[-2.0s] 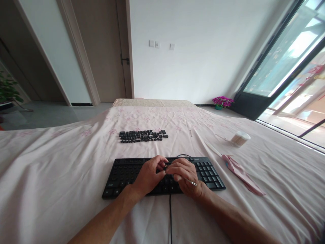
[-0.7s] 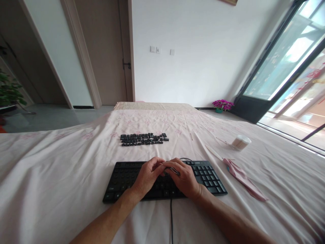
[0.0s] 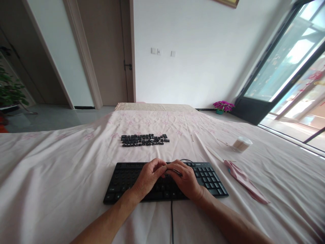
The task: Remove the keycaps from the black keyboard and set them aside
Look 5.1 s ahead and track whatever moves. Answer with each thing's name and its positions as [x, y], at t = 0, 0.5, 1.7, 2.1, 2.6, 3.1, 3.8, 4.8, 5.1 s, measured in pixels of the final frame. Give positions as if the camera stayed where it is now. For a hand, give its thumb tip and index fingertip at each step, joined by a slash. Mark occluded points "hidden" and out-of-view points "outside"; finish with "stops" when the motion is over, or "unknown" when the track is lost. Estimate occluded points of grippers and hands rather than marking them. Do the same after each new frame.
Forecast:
left hand: [168, 166]/[168, 167] [168, 168]/[168, 169] [168, 170]/[167, 167] [168, 170]/[167, 167] [169, 170]/[167, 166] [168, 170]/[165, 163] [167, 172]/[165, 161] stops

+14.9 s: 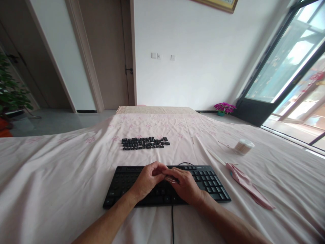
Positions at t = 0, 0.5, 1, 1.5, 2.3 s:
black keycap: hidden hidden hidden [178, 150] [156, 133]
left hand: [168, 174]/[168, 170] [167, 175]/[166, 168] [167, 175]/[166, 166] [161, 179]/[167, 174] [161, 180]/[168, 178]
right hand: [168, 178]/[163, 174] [169, 176]/[163, 171] [169, 174]/[164, 171] [180, 150]/[179, 149] [158, 133]/[157, 133]

